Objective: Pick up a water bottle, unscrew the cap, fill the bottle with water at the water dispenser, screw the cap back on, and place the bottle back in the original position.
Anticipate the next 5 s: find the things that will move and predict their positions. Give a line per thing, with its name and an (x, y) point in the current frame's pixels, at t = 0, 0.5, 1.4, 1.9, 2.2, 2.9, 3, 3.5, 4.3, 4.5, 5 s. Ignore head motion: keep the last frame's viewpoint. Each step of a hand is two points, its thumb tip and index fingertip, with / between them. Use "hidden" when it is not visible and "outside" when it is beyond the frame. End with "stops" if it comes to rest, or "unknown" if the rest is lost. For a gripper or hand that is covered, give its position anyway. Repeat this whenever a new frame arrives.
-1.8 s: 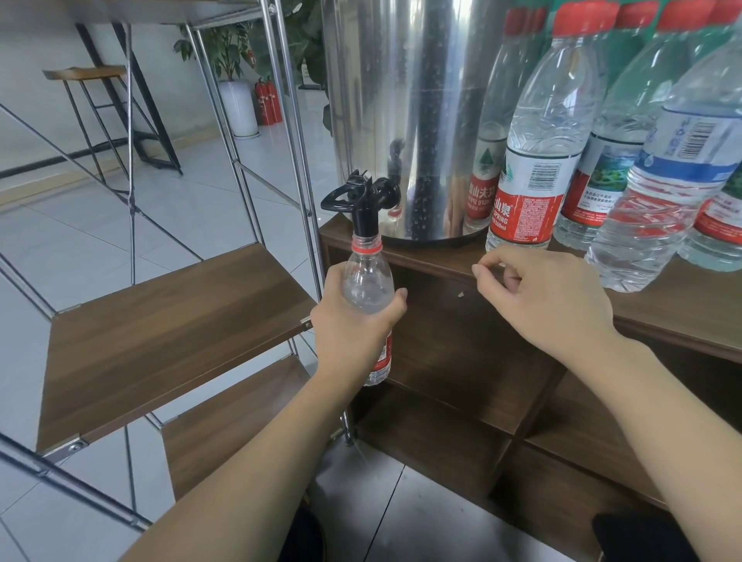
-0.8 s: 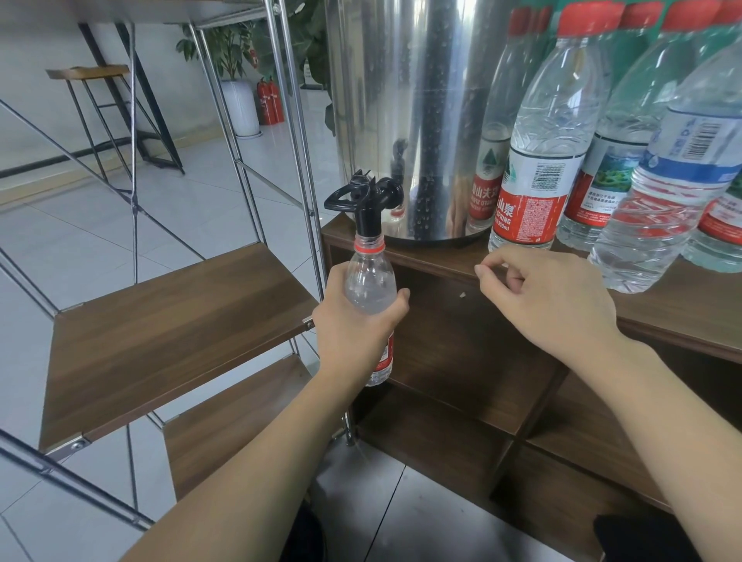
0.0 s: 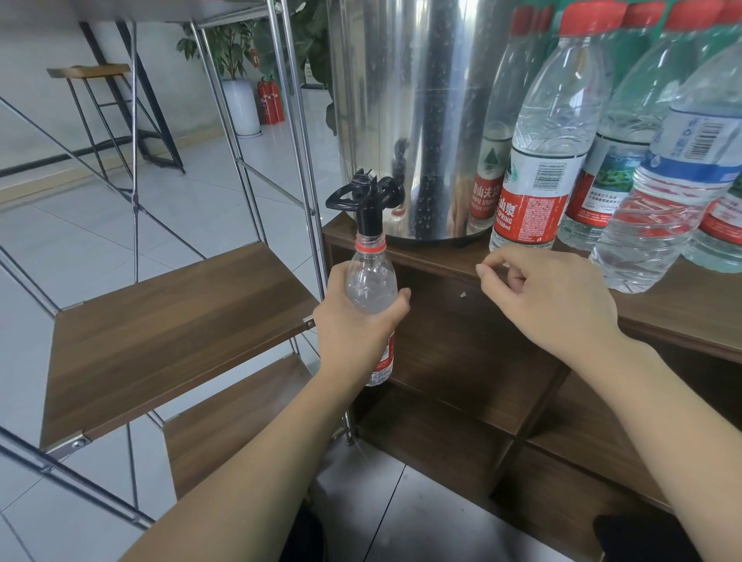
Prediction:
right hand: (481, 266)/(483, 271) (482, 265)/(485, 269) (479, 265)/(480, 268) (480, 266)/(482, 268) (481, 266)/(483, 269) (480, 266)/(483, 270) (482, 265)/(483, 270) (481, 266)/(481, 269) (437, 222)/(439, 230) (391, 195)/(401, 176) (342, 210)/(354, 192)

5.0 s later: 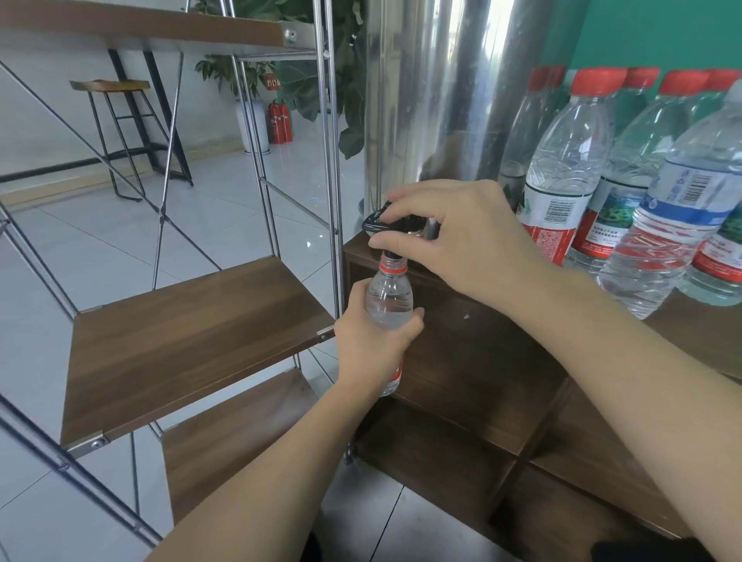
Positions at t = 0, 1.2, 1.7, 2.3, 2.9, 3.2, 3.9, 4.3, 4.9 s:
clear water bottle with red label: (387, 323) (387, 325) (389, 323) (388, 328) (396, 342) (431, 356) (481, 391) (480, 392) (484, 381)
red bottle cap: hidden hidden hidden (578, 298) (576, 294) (551, 307) (532, 321) (527, 325) (536, 310)
black dispenser tap lever: (381, 222) (388, 214) (394, 178) stops
left hand: (424, 309)/(387, 281) (423, 311)/(382, 282) (424, 309)/(385, 280) (423, 316)/(385, 288) (435, 333)/(397, 301) (474, 353)/(433, 312) (531, 399)/(492, 341) (529, 400)/(492, 340) (533, 384)/(492, 330)
right hand: (377, 232)/(387, 217) (383, 219)/(397, 215) (390, 157)/(404, 180) (547, 301)/(570, 286) (556, 293)/(577, 302) (531, 311)/(547, 307) (529, 350)/(504, 305) (509, 347)/(503, 319) (507, 312)/(559, 325)

